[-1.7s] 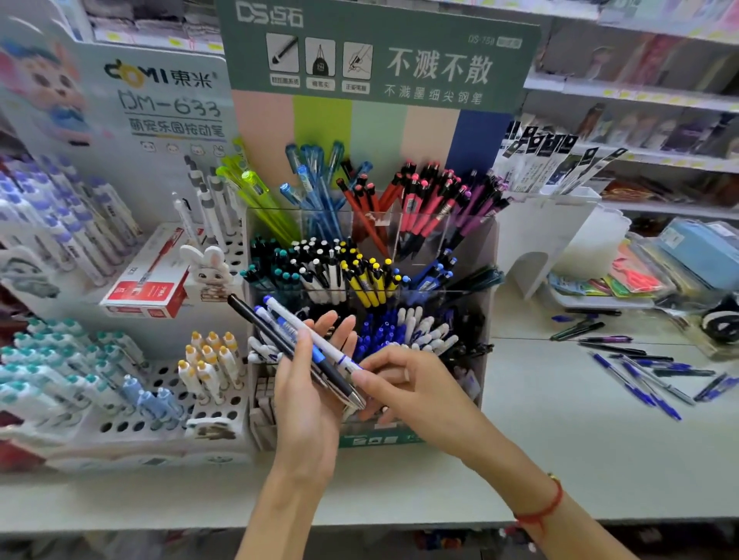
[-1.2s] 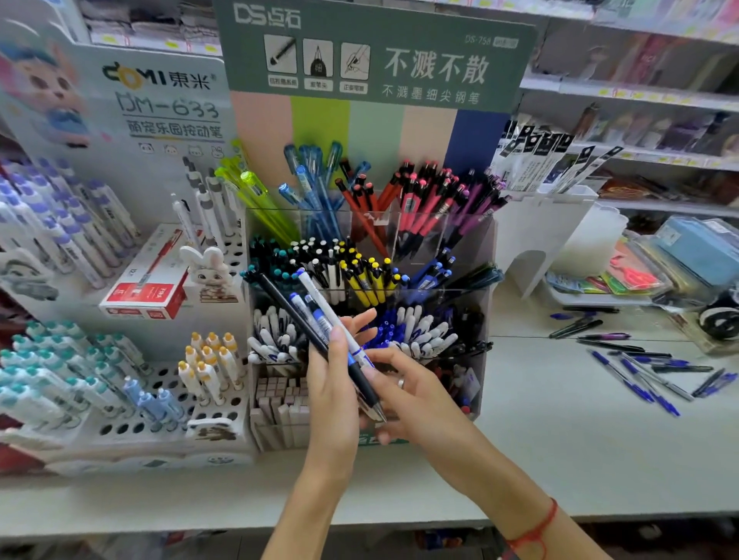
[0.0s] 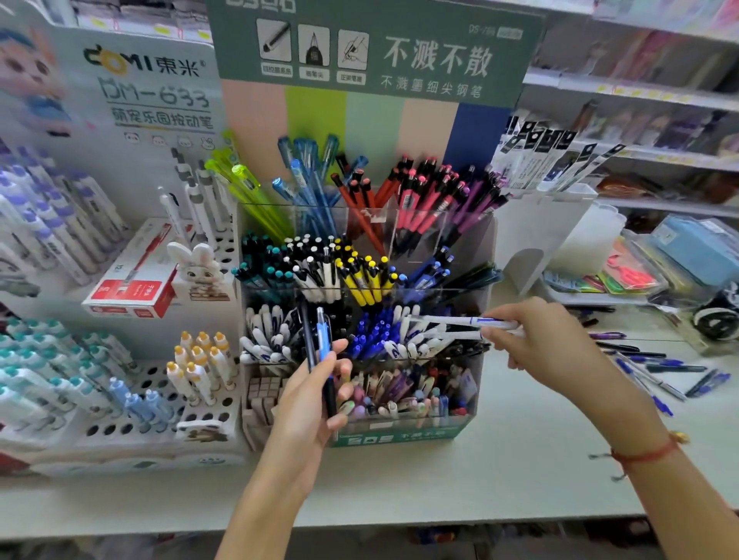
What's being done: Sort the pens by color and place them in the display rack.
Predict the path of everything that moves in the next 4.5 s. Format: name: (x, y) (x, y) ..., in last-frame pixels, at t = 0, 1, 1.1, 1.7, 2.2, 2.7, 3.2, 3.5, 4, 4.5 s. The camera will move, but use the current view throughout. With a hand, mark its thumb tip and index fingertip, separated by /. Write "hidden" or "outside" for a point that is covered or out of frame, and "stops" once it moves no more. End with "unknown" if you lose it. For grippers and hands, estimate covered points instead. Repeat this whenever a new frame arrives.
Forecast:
light blue and black pen: (324, 352) (335, 340) (349, 342) (472, 223) (424, 272) hidden hidden hidden hidden hidden
black pen: (308, 344) (318, 323) (334, 321) (334, 318) (340, 329) (360, 317) hidden hidden hidden hidden
left hand: (337, 353)/(353, 337) (348, 338)/(367, 325) (361, 339)/(381, 329) (351, 336)/(371, 331) (344, 337)/(369, 341) (348, 345)/(348, 316) (303, 373)/(303, 327) (304, 377)/(302, 326) (511, 363)/(516, 343) (569, 347)/(562, 328)
right hand: (486, 327)/(476, 328) (399, 336)/(399, 300) (397, 313)/(390, 292) (494, 204)/(507, 192) (411, 270)/(417, 262) (371, 282)/(369, 268) (321, 336)/(319, 316) (326, 378)/(318, 317) (560, 389)/(547, 379) (652, 402)/(672, 381)

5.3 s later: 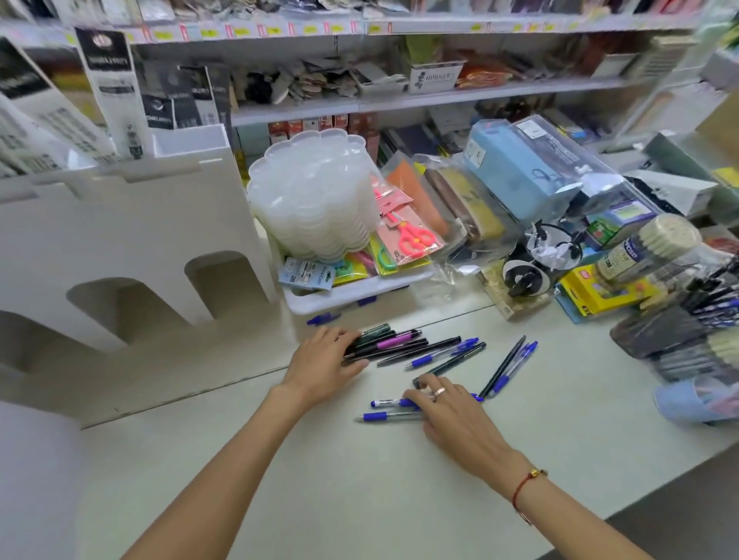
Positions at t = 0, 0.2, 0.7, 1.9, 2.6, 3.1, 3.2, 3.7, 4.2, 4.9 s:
purple and black pen: (393, 341) (394, 342) (335, 362) hidden hidden hidden hidden hidden hidden hidden
green pen: (369, 334) (376, 334) (286, 387) hidden hidden hidden hidden hidden hidden hidden
pair of black pens: (381, 351) (392, 350) (339, 369) hidden hidden hidden hidden hidden hidden hidden
pair of blue ballpoint pens: (398, 410) (411, 414) (411, 408) hidden hidden hidden hidden hidden hidden outside
left hand: (367, 355)/(362, 326) (379, 355)/(371, 325) (306, 378)/(304, 365) unknown
right hand: (434, 428)/(410, 404) (453, 437)/(430, 410) (441, 427)/(429, 423) unknown

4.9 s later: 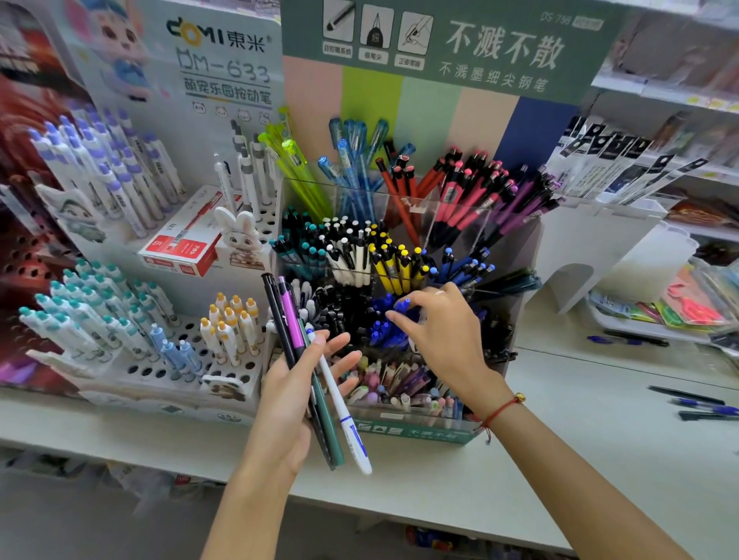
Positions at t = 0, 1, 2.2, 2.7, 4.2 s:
purple and black pen: (291, 319) (274, 329) (181, 343) (267, 310) (427, 325)
green pen: (327, 421) (347, 377) (267, 365) (336, 346) hidden
white pen with blue clip: (341, 404) (338, 352) hidden hidden hidden
pair of black pens: (286, 346) (288, 355) (202, 376) (277, 344) (400, 359)
left hand: (326, 331)/(331, 322) (315, 326)/(324, 310) (232, 335)/(248, 312) (304, 319)/(326, 300) (438, 351)/(449, 349)
right hand: (389, 312)/(399, 298) (369, 362)/(363, 364) (309, 313)/(307, 302) (348, 371)/(340, 375) (443, 299)/(447, 280)

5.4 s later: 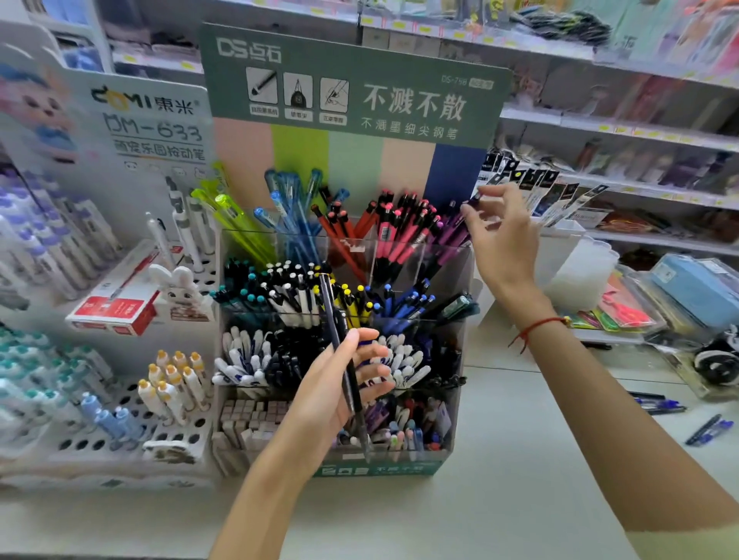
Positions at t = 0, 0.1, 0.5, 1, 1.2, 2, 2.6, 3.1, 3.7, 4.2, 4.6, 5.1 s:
purple and black pen: (460, 222) (452, 221) (448, 238) hidden hidden hidden hidden hidden hidden hidden hidden hidden
pair of black pens: (343, 352) (345, 355) (352, 363) (332, 359) (333, 371) hidden hidden hidden hidden hidden hidden hidden
black capped pen: (703, 428) (703, 428) (703, 428) (703, 428) (703, 428) (703, 428) (703, 428) (703, 428) (703, 428) (623, 383) (615, 388) (664, 422)
blue ballpoint pen: (714, 433) (714, 433) (714, 433) (714, 433) (714, 433) (714, 433) (714, 433) (714, 433) (714, 433) (637, 385) (643, 379) (682, 425)
blue ballpoint pen: (650, 402) (650, 402) (650, 402) (650, 402) (650, 402) (650, 402) (650, 402) (650, 402) (650, 402) (603, 376) (599, 375) (626, 406)
dark teal pen: (656, 411) (656, 411) (656, 411) (656, 411) (656, 411) (656, 411) (656, 411) (656, 411) (656, 411) (596, 388) (599, 387) (620, 411)
pair of black pens: (632, 394) (632, 394) (632, 394) (632, 394) (632, 394) (632, 394) (632, 394) (632, 394) (632, 394) (601, 369) (594, 362) (625, 396)
blue ballpoint pen: (563, 349) (563, 349) (563, 349) (563, 349) (563, 349) (563, 349) (563, 349) (563, 349) (563, 349) (582, 367) (590, 367) (611, 400)
left hand: (359, 330)/(386, 334) (363, 333)/(389, 338) (368, 343)/(394, 343) (354, 373)/(374, 385) (346, 393)/(368, 404) (276, 414)/(269, 356) (277, 414)/(267, 360) (557, 411)/(562, 386) (571, 370)/(558, 349) (578, 361)/(563, 346) (618, 396)/(587, 360) (614, 411)/(601, 386)
right hand: (464, 204)/(480, 193) (457, 205)/(471, 191) (447, 225)/(452, 197) (344, 320)/(333, 329) (335, 320)/(320, 338) (303, 358)/(314, 319) (315, 399)/(310, 348) (595, 457)/(584, 447) (723, 449)/(707, 408) (631, 385)/(613, 362) (614, 368)/(595, 358) (678, 427)/(647, 389)

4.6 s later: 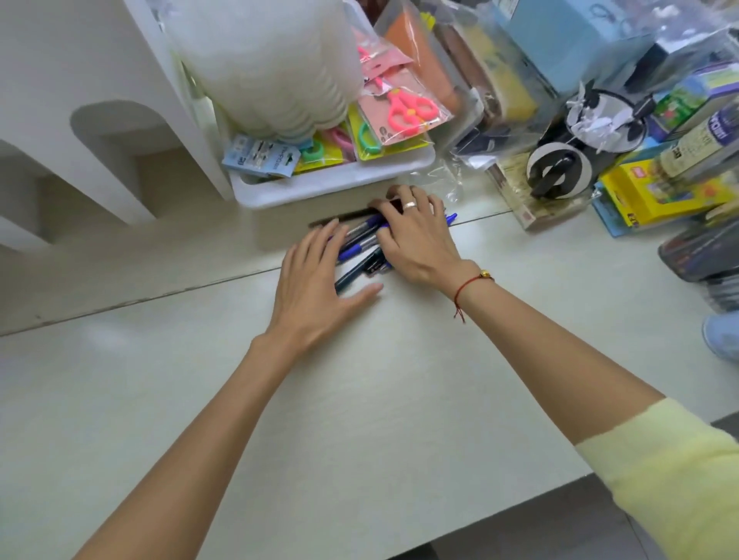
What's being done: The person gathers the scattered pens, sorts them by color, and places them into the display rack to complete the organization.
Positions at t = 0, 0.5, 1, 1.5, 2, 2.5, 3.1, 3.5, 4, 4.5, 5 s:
black capped pen: (379, 264) (439, 309) (425, 300) (372, 336) outside hidden hidden hidden hidden hidden hidden
blue ballpoint pen: (418, 240) (458, 312) (443, 319) (384, 394) hidden hidden hidden hidden hidden hidden hidden
blue ballpoint pen: (360, 246) (388, 296) (357, 295) (287, 357) outside hidden hidden hidden hidden hidden hidden
dark teal pen: (358, 269) (377, 308) (336, 335) (285, 370) outside hidden hidden hidden hidden hidden hidden
pair of black pens: (352, 225) (388, 277) (375, 262) (270, 330) outside hidden hidden hidden hidden hidden hidden
blue ballpoint pen: (360, 230) (380, 283) (368, 280) (252, 373) outside hidden hidden hidden hidden hidden hidden
left hand: (379, 280)/(343, 224) (364, 312)/(362, 266) (351, 287)/(340, 268) (291, 322)/(306, 334) outside unknown
right hand: (384, 226)/(377, 208) (471, 300)/(437, 247) (494, 367)/(472, 341) (374, 347)/(363, 360) outside unknown

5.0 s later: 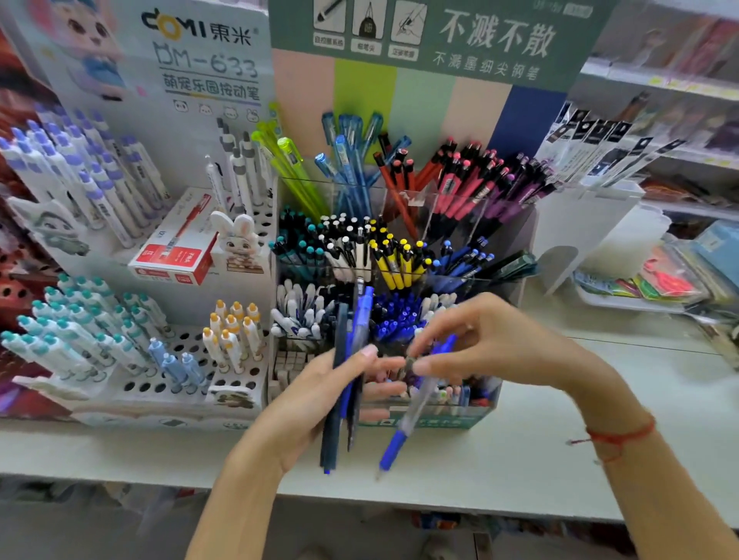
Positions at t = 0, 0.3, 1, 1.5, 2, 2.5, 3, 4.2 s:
blue ballpoint pen: (416, 406) (401, 355) (437, 374) (439, 298) (420, 326) (421, 309) (407, 320) hidden
blue ballpoint pen: (360, 329) (387, 337) (416, 370) (428, 291) (408, 316) (415, 311) (401, 278) hidden
dark teal pen: (335, 387) (358, 389) (371, 408) (291, 377) (283, 373) (291, 372) (292, 374) (317, 382)
pair of black pens: (354, 381) (376, 378) (402, 404) (311, 352) (302, 347) (309, 350) (311, 352) (341, 352)
blue ballpoint pen: (343, 398) (364, 412) (377, 403) (298, 382) (290, 378) (297, 377) (299, 379) (328, 394)
left hand: (381, 345)/(395, 341) (405, 344)/(412, 371) (409, 359)/(432, 380) (316, 328)/(332, 337) (305, 324)/(322, 329) (313, 324)/(329, 330) (313, 326)/(331, 331) (350, 342)/(376, 330)
right hand: (412, 366)/(412, 360) (385, 312)/(391, 304) (429, 320)/(436, 345) (448, 252)/(461, 265) (404, 322)/(406, 310) (402, 305)/(405, 304) (410, 311)/(419, 304) (392, 290)/(400, 290)

